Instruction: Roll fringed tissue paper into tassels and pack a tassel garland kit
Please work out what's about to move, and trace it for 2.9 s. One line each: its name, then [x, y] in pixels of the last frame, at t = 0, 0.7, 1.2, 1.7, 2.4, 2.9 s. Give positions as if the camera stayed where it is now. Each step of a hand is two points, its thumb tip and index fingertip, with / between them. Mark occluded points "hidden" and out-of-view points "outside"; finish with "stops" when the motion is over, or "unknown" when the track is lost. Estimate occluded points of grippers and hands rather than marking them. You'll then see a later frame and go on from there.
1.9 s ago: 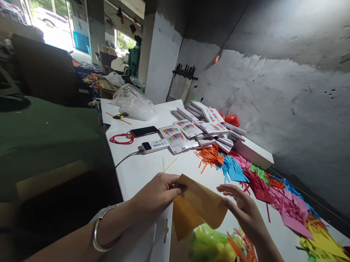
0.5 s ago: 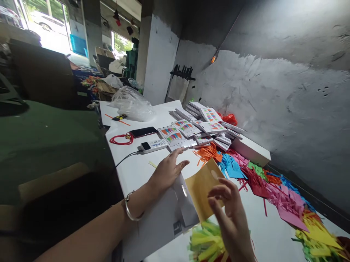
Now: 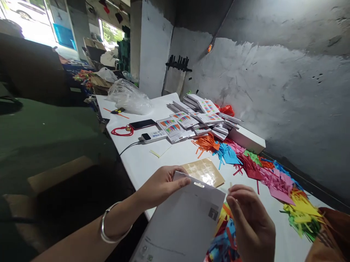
white printed garland kit envelope: [180, 226] [186, 259] [188, 261] [188, 261] [185, 246] [196, 195]
left hand: [193, 178]/[189, 183] [207, 204]/[204, 207] [209, 208]/[206, 211] [209, 211]/[205, 215] [190, 186]/[184, 185] unknown
right hand: [228, 199]/[229, 200] [212, 229]/[212, 234] [215, 231]/[212, 230] [210, 227]/[230, 205] [231, 257]/[242, 211] [213, 247]/[218, 228]

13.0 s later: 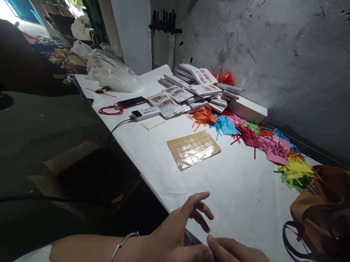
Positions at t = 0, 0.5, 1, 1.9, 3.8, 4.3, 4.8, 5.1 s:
brown sheet of clear round stickers: [194, 149] [194, 149] [194, 149] [194, 149] [185, 153] [204, 167] [201, 167] [205, 167]
white printed garland kit envelope: [191, 240] outside [191, 238] [187, 232] [163, 170] [173, 175] [176, 173] [177, 175]
left hand: [212, 261]/[208, 195] [212, 247]/[215, 241] outside outside [168, 156]/[175, 154] [190, 145]/[186, 155] [190, 147]/[187, 155] [191, 145]/[189, 149]

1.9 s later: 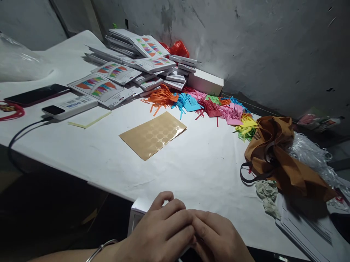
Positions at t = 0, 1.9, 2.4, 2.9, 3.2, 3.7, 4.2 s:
brown sheet of clear round stickers: [153, 135] [143, 141] [163, 148] [161, 149] [166, 147] [159, 156] [159, 156]
white printed garland kit envelope: [145, 218] [105, 170] [122, 171] [127, 167] [133, 169] [118, 194] [117, 220]
left hand: [191, 227]/[189, 240] [106, 152]/[121, 148] [137, 132]/[138, 144] [140, 134]/[140, 144] [143, 132]/[145, 137] [141, 148]/[141, 161] [148, 160]/[142, 175]
right hand: [191, 237]/[180, 217] [168, 123]/[173, 127] [170, 136]/[167, 133] [164, 134]/[157, 136] [169, 132]/[167, 135] [149, 164]/[162, 168] [149, 188]/[160, 184]

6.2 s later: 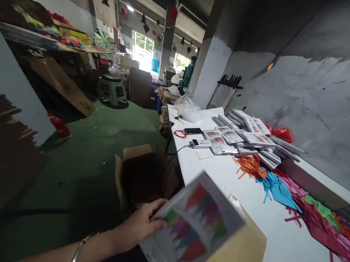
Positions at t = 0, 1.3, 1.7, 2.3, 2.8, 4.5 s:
left hand: [169, 223]/[175, 211] [283, 226]/[277, 224] outside unknown

